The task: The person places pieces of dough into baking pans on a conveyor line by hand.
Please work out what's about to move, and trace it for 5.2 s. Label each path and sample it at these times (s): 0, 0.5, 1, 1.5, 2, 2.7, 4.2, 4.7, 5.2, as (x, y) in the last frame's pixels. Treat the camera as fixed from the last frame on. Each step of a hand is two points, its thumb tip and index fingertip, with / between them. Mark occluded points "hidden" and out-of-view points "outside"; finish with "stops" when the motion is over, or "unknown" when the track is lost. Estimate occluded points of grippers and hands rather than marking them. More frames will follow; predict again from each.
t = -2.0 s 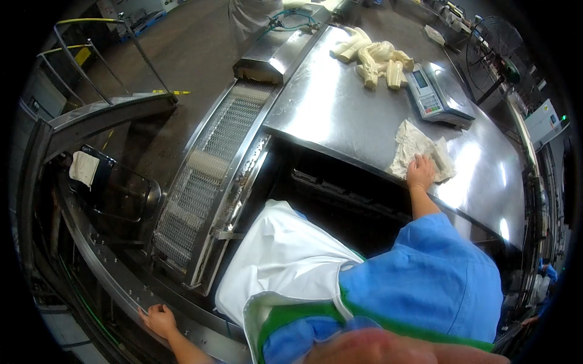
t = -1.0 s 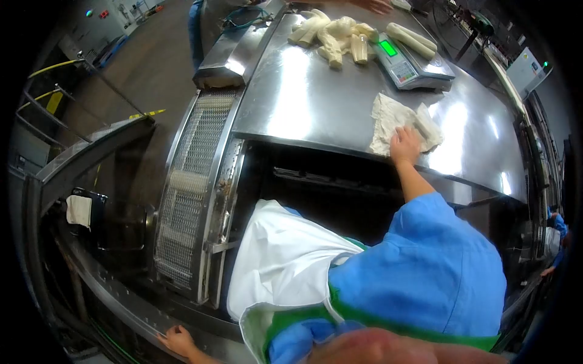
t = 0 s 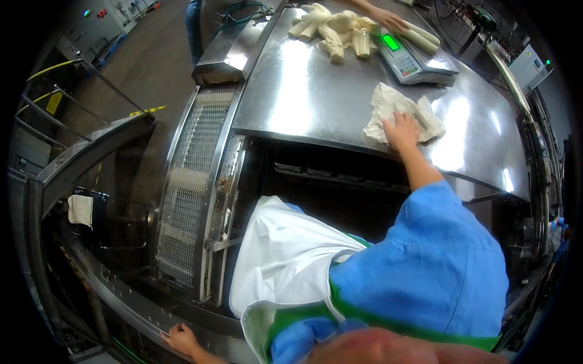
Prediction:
crumpled off-white cloth: (402, 115) (395, 116) (395, 117) (392, 116) stops
right hand: (386, 121)/(396, 113) (381, 114)/(387, 110) (380, 109)/(388, 107) (378, 114)/(381, 107) stops

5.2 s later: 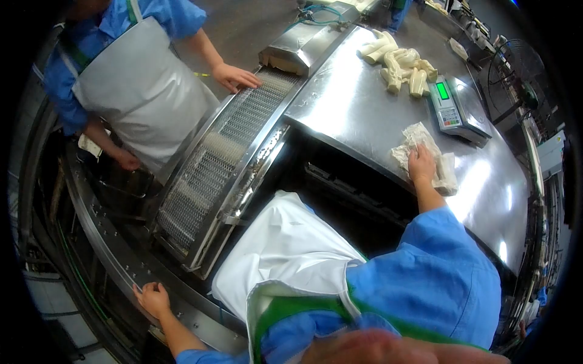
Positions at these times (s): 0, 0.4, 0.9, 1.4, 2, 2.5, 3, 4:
long rolled dough piece: hidden hidden hidden (276, 78) (276, 78) (276, 78) (244, 115) (190, 128)
left hand: (158, 287)/(154, 286) (159, 287)/(155, 286) (159, 287)/(154, 286) (158, 287)/(154, 285) (158, 286)/(154, 284) (157, 285)/(153, 283) (157, 285)/(153, 283) (179, 356)/(167, 356)
right hand: (413, 151)/(419, 145) (414, 151)/(419, 145) (413, 151)/(419, 144) (413, 152)/(419, 144) (396, 142)/(397, 133) (266, 121)/(254, 111) (254, 107)/(242, 102) (204, 125)/(200, 111)

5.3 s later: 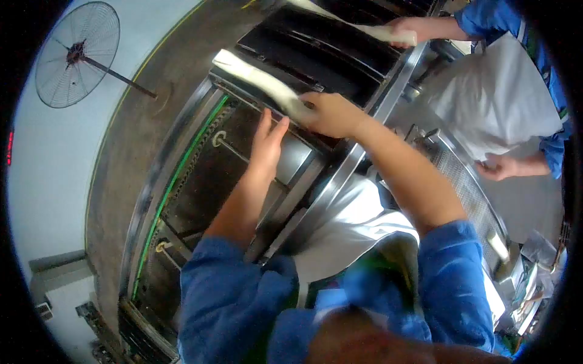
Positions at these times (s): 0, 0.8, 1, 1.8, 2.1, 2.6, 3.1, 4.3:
long rolled dough piece: (266, 86) (244, 121) (243, 129) (236, 137) (245, 148) (236, 163) stops
black multi-slot baking pan: (305, 68) (305, 68) (305, 68) (305, 68) (305, 105) (314, 102) (314, 100) (322, 97)
left hand: (284, 117)/(270, 112) (190, 94)/(190, 87) (189, 95)/(191, 92) (193, 115)/(195, 105) (207, 131)/(193, 119) (206, 155)/(189, 154) (204, 156)/(188, 155) (214, 163)/(206, 162)
right hand: (315, 130)/(305, 103) (295, 164)/(288, 136) (292, 171)/(284, 143) (281, 188)/(272, 159) (271, 199)/(265, 177) (358, 180)/(352, 166) (460, 244)/(465, 238) (460, 258)/(465, 252)

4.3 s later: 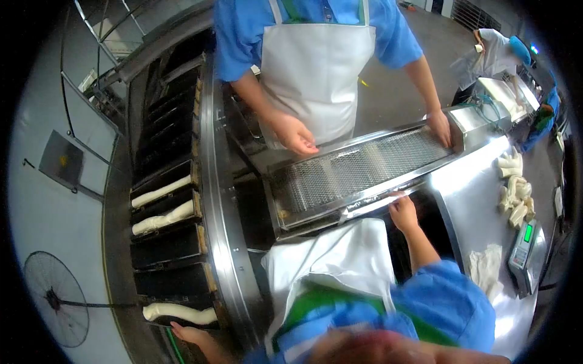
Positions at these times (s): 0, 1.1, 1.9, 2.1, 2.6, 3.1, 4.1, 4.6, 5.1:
left hand: (168, 321)/(170, 323) (169, 318)/(170, 326) (166, 323)/(169, 325) (167, 325)/(170, 326) (170, 323)/(174, 325) (171, 320)/(175, 318) (188, 333)/(183, 333) (191, 326)/(183, 327) (193, 323)/(182, 323)
right hand: (393, 204)/(391, 195) (391, 205)/(391, 195) (384, 233)/(388, 232) (381, 238)/(387, 238) (370, 242)/(376, 240) (408, 238)/(413, 236) (418, 154)/(420, 140) (395, 161)/(396, 146) (419, 165)/(419, 152)

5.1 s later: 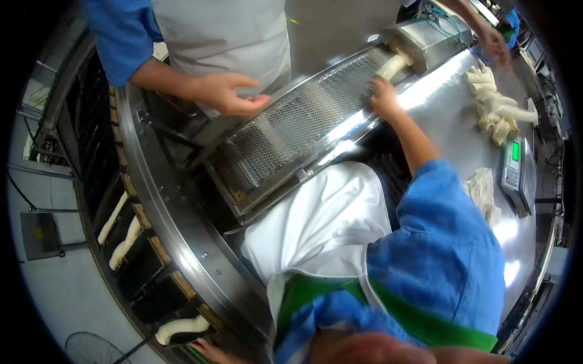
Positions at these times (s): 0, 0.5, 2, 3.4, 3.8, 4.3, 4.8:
long rolled dough piece: (393, 66) (378, 78) (125, 240) (148, 278) stops
black multi-slot baking pan: (140, 271) (143, 270) (133, 320) (134, 318) (138, 290) (126, 291) (128, 297)
left hand: (197, 337)/(190, 339) (195, 335)/(189, 335) (206, 347)/(197, 351) (212, 349)/(199, 349) (205, 345)/(198, 347) (198, 344)/(192, 343) (201, 343)/(194, 344)
right hand: (375, 95)/(370, 80) (387, 71)/(376, 61) (82, 261)/(85, 243) (158, 277)/(154, 278) (205, 215)/(189, 213) (326, 138)/(317, 126) (318, 142)/(308, 129)

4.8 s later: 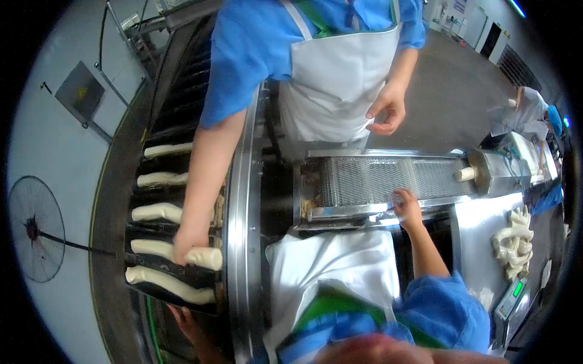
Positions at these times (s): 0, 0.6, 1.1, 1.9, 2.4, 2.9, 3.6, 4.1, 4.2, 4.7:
long rolled dough piece: hidden hidden hidden hidden (475, 176) (475, 176) (447, 172) (437, 170) (434, 171) (413, 172)
black multi-slot baking pan: (171, 220) (132, 283) outside stops
left hand: (182, 305)/(169, 301) (184, 315)/(168, 310) (156, 318)/(144, 318) (193, 248)/(182, 233) (212, 254)/(202, 240) (226, 270)/(213, 255) (217, 276)/(200, 263) (211, 276)/(195, 263) (210, 276)/(194, 263) (195, 250)/(180, 236)
right hand: (397, 205)/(397, 192) (394, 202)/(395, 190) (412, 206)/(412, 195) (418, 213)/(423, 203) (422, 207)/(424, 196) (431, 202)/(434, 194) (459, 175)/(458, 163) (457, 170)/(456, 164) (456, 169)/(456, 164) (447, 173)/(444, 166)

